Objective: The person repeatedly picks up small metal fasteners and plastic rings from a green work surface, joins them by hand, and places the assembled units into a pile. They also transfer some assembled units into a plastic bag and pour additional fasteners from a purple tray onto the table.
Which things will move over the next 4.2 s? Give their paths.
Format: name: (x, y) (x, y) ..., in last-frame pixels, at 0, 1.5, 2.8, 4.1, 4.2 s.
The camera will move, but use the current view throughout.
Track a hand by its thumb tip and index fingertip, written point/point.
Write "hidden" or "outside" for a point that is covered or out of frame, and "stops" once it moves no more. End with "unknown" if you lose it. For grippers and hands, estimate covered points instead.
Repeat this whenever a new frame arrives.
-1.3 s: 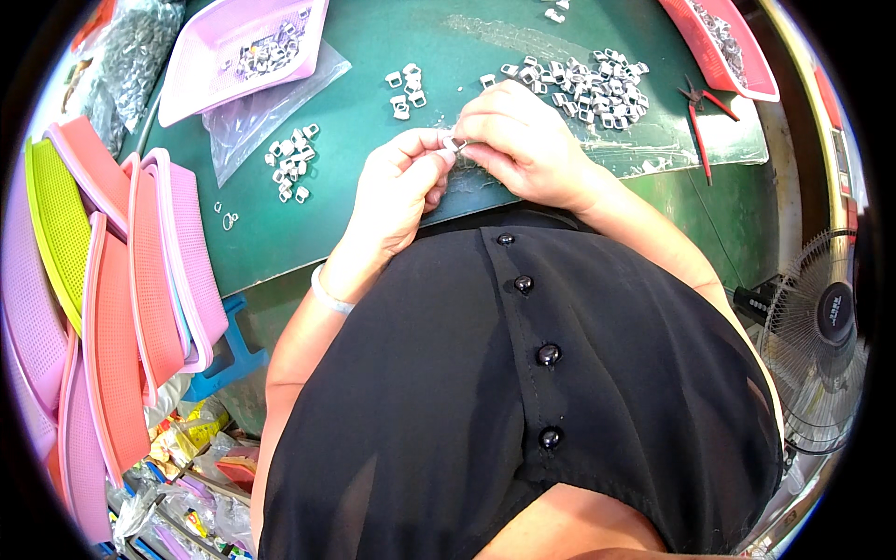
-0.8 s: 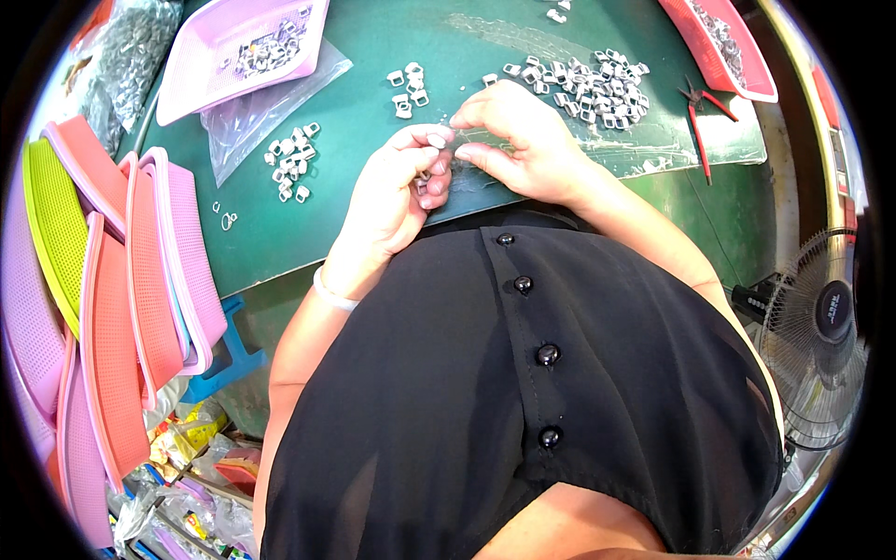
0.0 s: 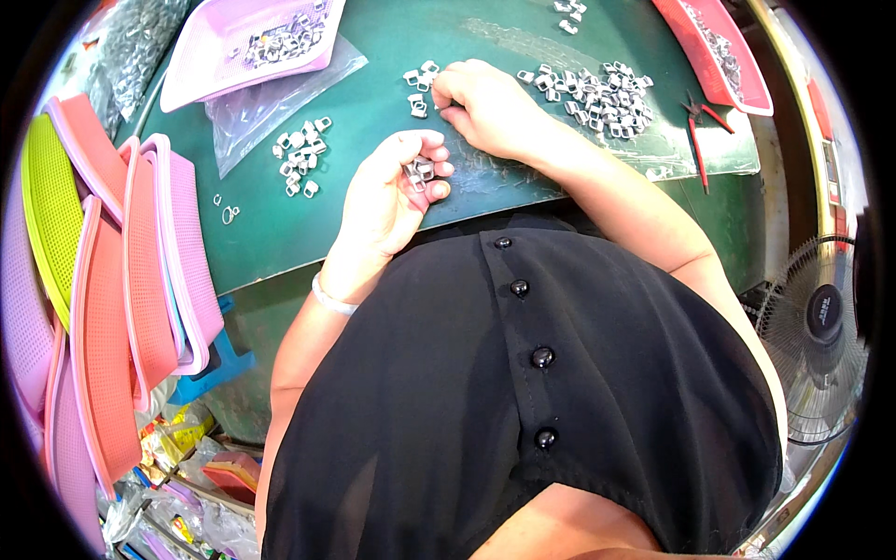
silver metal fastener: (423, 85) (423, 85) (445, 133) hidden hidden
left hand: (408, 137)/(434, 141) (429, 139)/(449, 147) (428, 136)/(436, 140) (435, 142)/(442, 147) (434, 142)/(441, 146)
right hand: (447, 111)/(442, 98) (465, 88)/(459, 73) (458, 139)/(455, 124) (432, 79)/(450, 65) (427, 77)/(449, 64)

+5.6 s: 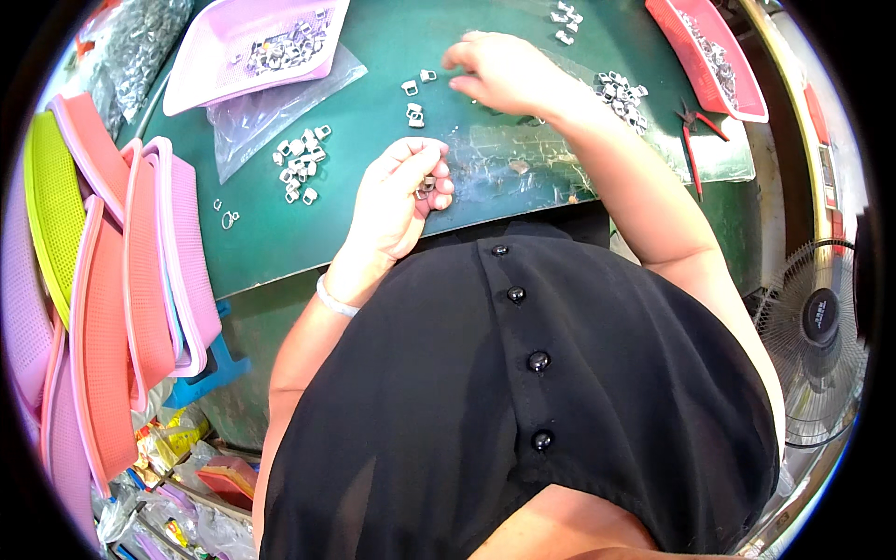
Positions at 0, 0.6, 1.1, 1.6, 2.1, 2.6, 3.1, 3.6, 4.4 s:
silver metal fastener: (427, 76) (444, 89) (459, 104) (472, 119) hidden hidden hidden hidden hidden
silver metal fastener: (410, 87) (410, 87) (410, 87) (410, 87) (410, 87) (421, 90) (445, 108) (454, 134) (466, 159)
left hand: (431, 149)/(441, 150) (430, 150)/(441, 153) (430, 152)/(441, 153) (430, 151)/(441, 152) (429, 150)/(442, 153) (430, 152)/(441, 153) (431, 153)/(442, 151) (433, 152)/(444, 152) (449, 157)/(457, 158)
right hand: (456, 83)/(454, 67) (450, 97)/(448, 87) (466, 113)/(459, 102) (484, 128)/(477, 116) (433, 87)/(430, 73) (430, 96)/(424, 81) (457, 114)/(450, 97) (466, 141)/(464, 125) (476, 163)/(476, 150)

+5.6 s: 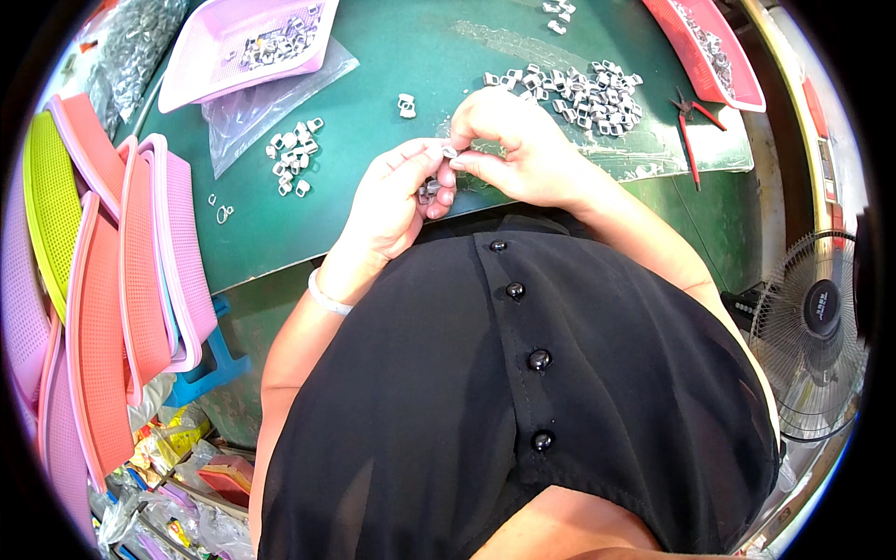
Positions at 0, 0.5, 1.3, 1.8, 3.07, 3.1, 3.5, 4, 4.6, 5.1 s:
handful of metal fasteners: (427, 189) (413, 192) (391, 183) (403, 183) (410, 185) (410, 185) (410, 189) (392, 173) (402, 172) (408, 177)
silver metal fastener: (449, 151) (472, 108) hidden hidden hidden hidden hidden hidden hidden hidden
silver metal fastener: (407, 112) (407, 112) (408, 113) (426, 134) (430, 133) (430, 133) (432, 136) hidden hidden hidden
silver metal fastener: (406, 101) (406, 101) (406, 101) (406, 101) (406, 101) (406, 101) (406, 101) (404, 99) (412, 126) (416, 131)
left hand: (436, 147)/(454, 152) (424, 153)/(443, 157) (392, 141)/(411, 142) (416, 137)/(422, 149) (419, 139)/(430, 142) (420, 139)/(430, 142) (423, 142)/(432, 138) (387, 145)/(404, 136) (398, 131)/(411, 129) (400, 136)/(421, 132)
right hand: (461, 162)/(463, 143) (478, 101)/(475, 91) (418, 112)/(409, 111) (440, 128)/(421, 123) (444, 141)/(433, 122) (444, 142)/(432, 120) (449, 138)/(432, 110) (415, 100)/(409, 86) (425, 130)/(406, 97) (432, 137)/(399, 104)

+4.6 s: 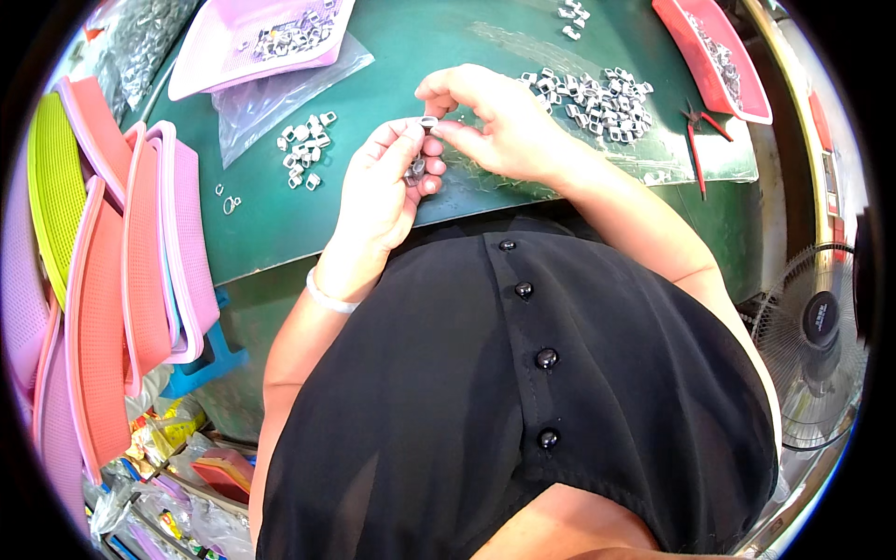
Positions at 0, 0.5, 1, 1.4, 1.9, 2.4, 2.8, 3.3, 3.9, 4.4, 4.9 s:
purple plastic tray: (262, 31) (262, 31) (262, 31) (262, 31) (262, 31) (262, 31) (262, 31) (262, 31) (273, 14) outside outside
heap of small metal fasteners: (294, 35) (294, 35) (294, 35) (294, 35) (294, 35) (294, 35) (294, 35) (294, 35) (309, 31) outside outside
small batch of metal fasteners: (305, 148) (305, 148) (305, 148) (305, 148) (305, 148) (305, 148) (305, 148) (324, 139) (322, 130) (310, 137) (312, 134)
handful of metal fasteners: (414, 169) (421, 174) (428, 177) (435, 182) (432, 178) (402, 155) (272, 159) hidden hidden hidden hidden
silver metal fastener: (427, 123) (431, 129) (447, 135) (465, 137) (464, 134) (482, 110) stops
left hand: (412, 128)/(426, 127) (415, 132)/(436, 130) (426, 138)/(447, 128) (446, 141)/(456, 137) (439, 133)/(450, 142) (395, 129)/(413, 130) (293, 140)/(296, 133) (339, 143)/(329, 114) (332, 129)/(324, 119) (321, 126)/(311, 130) (320, 126)/(309, 131)
right hand: (440, 128)/(423, 94) (448, 135)/(417, 100) (465, 140)/(444, 105) (479, 141)/(464, 98) (472, 134)/(460, 123) (495, 118)/(486, 103) (527, 108)/(518, 97) (406, 47)/(416, 38) (347, 9)/(345, 15) outside outside

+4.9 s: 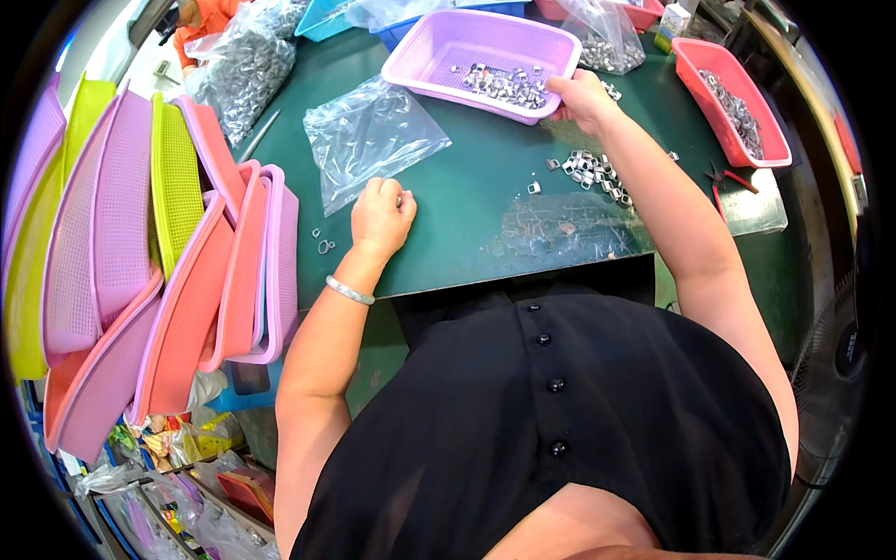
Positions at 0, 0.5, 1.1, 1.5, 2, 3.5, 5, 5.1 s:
clear plastic bag: (368, 137) (368, 137) (366, 141) (364, 152) (330, 153) (320, 147) (343, 144) (340, 153)
small batch of metal fasteners: (399, 200) (394, 201) (355, 205) (310, 127) (316, 92) (375, 175) stops
left hand: (405, 194)/(396, 198) (403, 193)/(393, 194) (347, 174)/(351, 185) (293, 106)/(305, 113) (326, 66)/(326, 77) (417, 223)/(386, 207) (313, 60)/(312, 71) (340, 61)/(324, 65)
right hand: (543, 81)/(540, 81) (557, 70)/(569, 49) (370, 108)/(363, 89) (366, 114)/(357, 105) (344, 114)/(341, 109) (358, 116)/(357, 107) (376, 128)/(370, 121) (378, 130)/(369, 126)

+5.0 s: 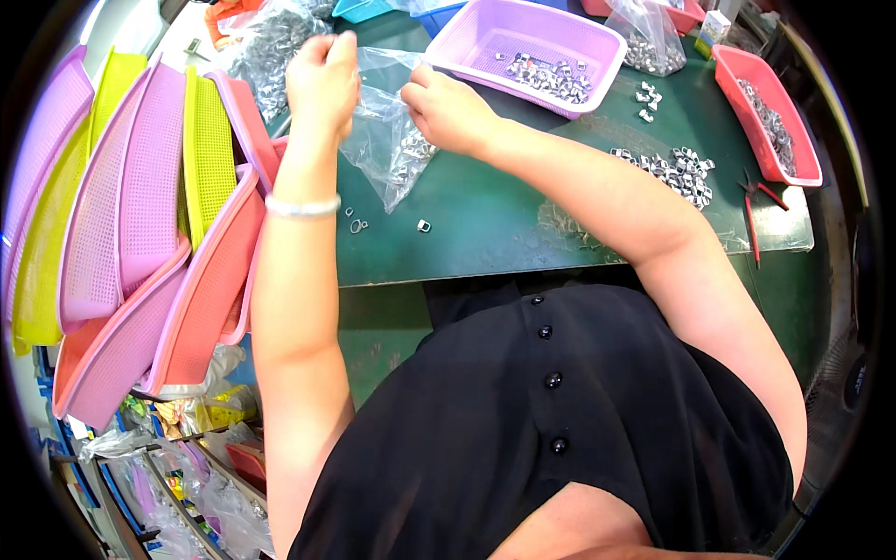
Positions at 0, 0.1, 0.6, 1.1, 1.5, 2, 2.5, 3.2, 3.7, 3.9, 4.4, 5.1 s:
purple plastic tray: (526, 53) (526, 53) (526, 53) (526, 53) (526, 53) (527, 51) (497, 84) (537, 89) (546, 43) (533, 39) (509, 20) (466, 14)
heap of small metal fasteners: (547, 78) (547, 78) (547, 78) (547, 78) (547, 78) (548, 79) (527, 112) (568, 118) (585, 69) (524, 95) (505, 80) (492, 78)
left hand: (356, 39)/(354, 50) (382, 42)/(365, 45) (386, 71)/(377, 71) (420, 182)/(417, 170) (364, 88)/(360, 89) (441, 100)/(437, 94) (393, 128)/(397, 122) (435, 154)/(432, 134) (448, 112)/(473, 91) (451, 108)/(473, 91) (457, 97)/(474, 79) (461, 89)/(477, 71)
right hand: (417, 110)/(411, 104) (418, 113)/(410, 108) (417, 103)/(419, 96) (427, 118)/(416, 111) (448, 100)/(438, 83) (579, 74)/(582, 80) (594, 77)/(581, 88) (646, 99)/(631, 94) (605, 16)/outside (572, 9)/outside (551, 10)/outside (516, 38)/outside

